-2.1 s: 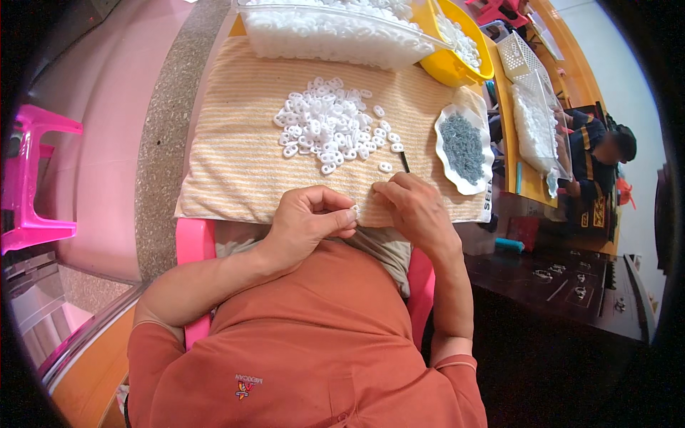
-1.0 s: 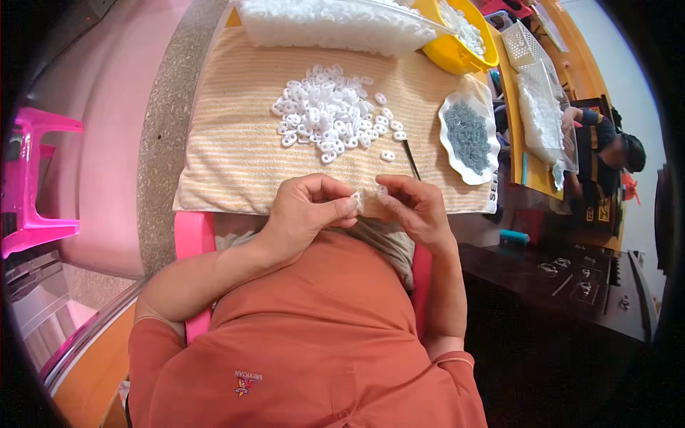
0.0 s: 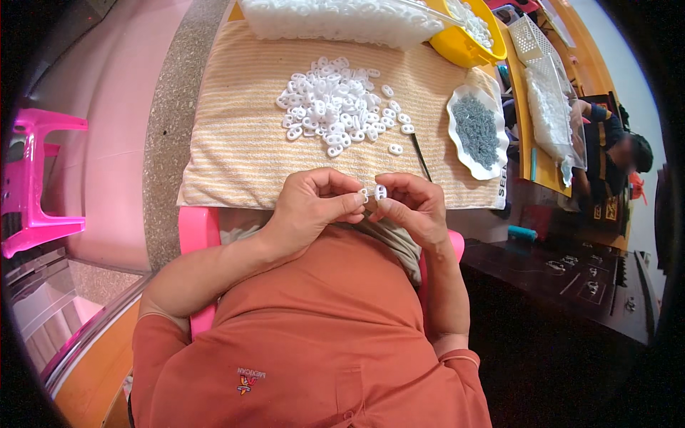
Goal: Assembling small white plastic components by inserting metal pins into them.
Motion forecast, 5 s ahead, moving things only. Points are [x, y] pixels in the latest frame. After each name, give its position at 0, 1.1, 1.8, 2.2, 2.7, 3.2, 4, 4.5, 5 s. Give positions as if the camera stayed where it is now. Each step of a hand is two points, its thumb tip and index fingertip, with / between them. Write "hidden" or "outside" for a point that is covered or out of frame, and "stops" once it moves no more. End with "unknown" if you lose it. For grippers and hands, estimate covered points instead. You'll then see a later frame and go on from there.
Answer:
white oval two-hole plastic shell: [381, 193] [379, 197] [375, 198] [374, 198] [373, 200] [371, 203] stops
right hand: [383, 203]/[377, 180] [382, 207]/[376, 185] [377, 209]/[370, 189] [377, 208]/[370, 191] [375, 213]/[369, 191] [376, 216]/[370, 192] [374, 217]/[371, 195] [375, 221]/[371, 198] [379, 218]/[372, 193]

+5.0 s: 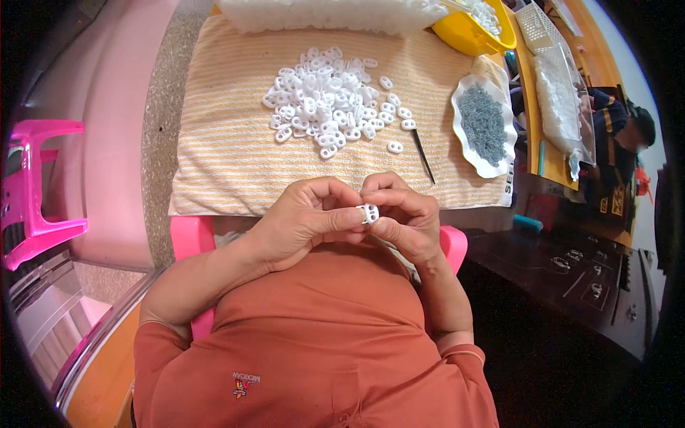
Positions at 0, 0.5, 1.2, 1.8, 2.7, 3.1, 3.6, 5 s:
white oval two-hole plastic shell: [371, 213] [368, 225] [366, 218] [421, 171] hidden hidden hidden hidden
left hand: [357, 210]/[359, 205] [359, 221]/[346, 218] [358, 220]/[349, 214] [357, 211]/[355, 209] [360, 206]/[358, 208] [360, 209]/[355, 208] [358, 210]/[356, 209] [347, 191]/[352, 188]
right hand: [376, 227]/[368, 200] [368, 238]/[361, 210] [367, 231]/[363, 208] [419, 181]/[422, 157] [410, 106]/[409, 93] [402, 119]/[390, 106] [382, 111]/[384, 103] [362, 197]/[353, 187]

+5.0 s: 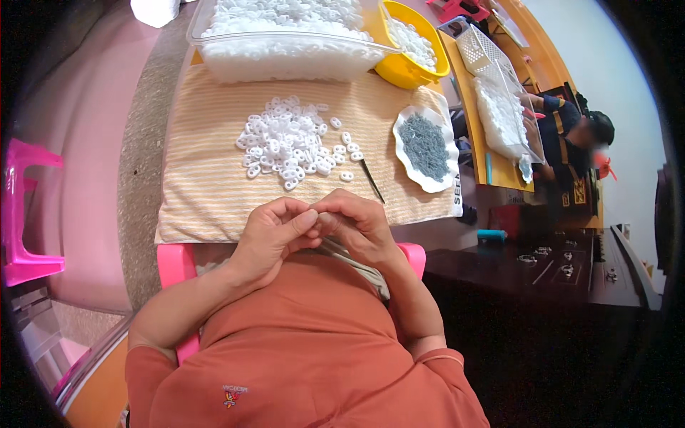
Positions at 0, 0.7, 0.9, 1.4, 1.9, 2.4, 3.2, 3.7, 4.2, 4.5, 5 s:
tiny metal spring pin: hidden hidden hidden hidden hidden hidden [376, 194] [358, 205] [339, 216] [330, 222] [326, 220]
left hand: [309, 214]/[313, 212] [318, 229]/[322, 217] [317, 229]/[321, 217] [319, 230]/[321, 218] [318, 232]/[321, 219] [320, 229]/[320, 219] [319, 229]/[323, 222] [324, 229]/[330, 230] [321, 227]/[329, 230] [319, 224]/[326, 223] [317, 226]/[322, 216]
right hand: [323, 218]/[314, 210] [387, 190]/[390, 183] [413, 183]/[421, 172] [410, 179]/[419, 167] [409, 180]/[415, 173] [416, 178]/[419, 175] [396, 193]/[391, 189] [333, 227]/[330, 224] stops

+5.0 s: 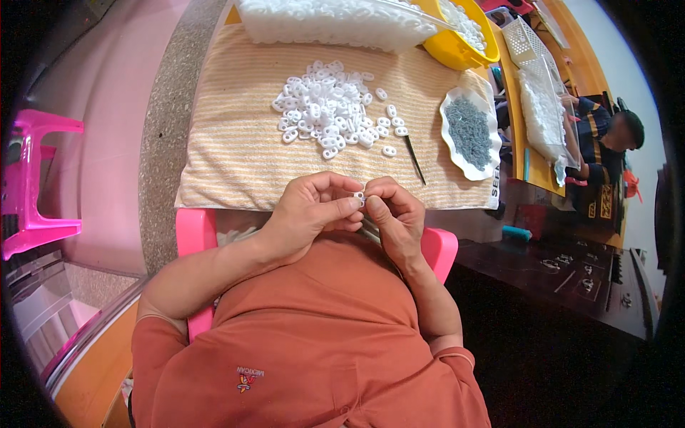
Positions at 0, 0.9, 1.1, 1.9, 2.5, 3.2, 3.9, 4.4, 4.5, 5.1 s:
right hand: [371, 200]/[367, 200] [373, 199]/[369, 204] [371, 199]/[369, 204] [366, 202]/[362, 205] [369, 200]/[365, 207] [372, 202]/[368, 206] [398, 154]/[400, 147] [376, 149]/[377, 136] [371, 147]/[375, 136] [383, 157]/[381, 137]

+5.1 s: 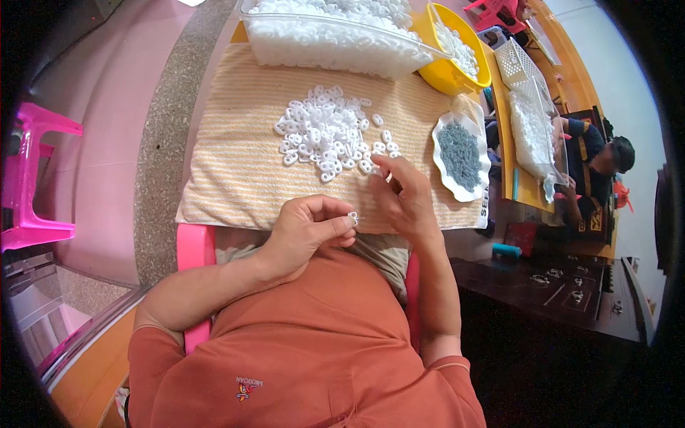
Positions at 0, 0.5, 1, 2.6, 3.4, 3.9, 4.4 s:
white oval two-hole plastic shell: [377, 170] [375, 198] [372, 202] [368, 216] [361, 219] stops
right hand: [377, 180]/[376, 162] [376, 204]/[377, 191] [374, 211]/[374, 197] [366, 226]/[365, 206] [362, 231]/[359, 212] stops

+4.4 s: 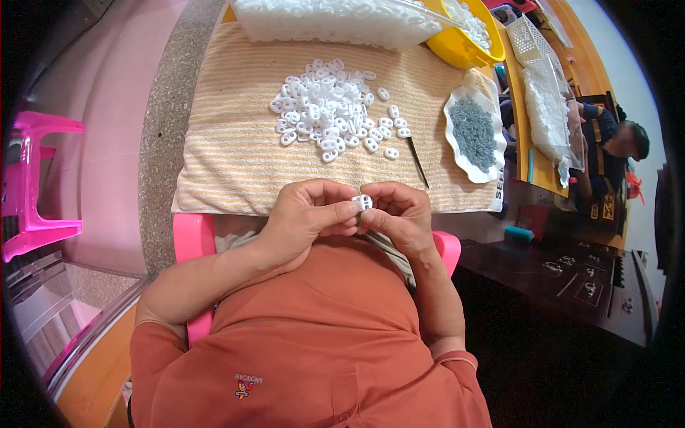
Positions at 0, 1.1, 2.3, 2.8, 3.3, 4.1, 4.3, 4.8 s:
white oval two-hole plastic shell: [366, 202] [369, 208] [369, 218] [371, 211] [548, 99] hidden hidden hidden
left hand: [353, 203]/[357, 197] [356, 208]/[358, 203] [360, 219]/[354, 215] [359, 215]/[360, 210] [354, 204]/[357, 201] stops
right hand: [366, 213]/[361, 191] [369, 222]/[365, 198] [365, 233]/[364, 205] [371, 220]/[373, 202] [541, 97]/[550, 89] [408, 127]/[406, 117] [401, 132]/[397, 119] [389, 144]/[383, 131]

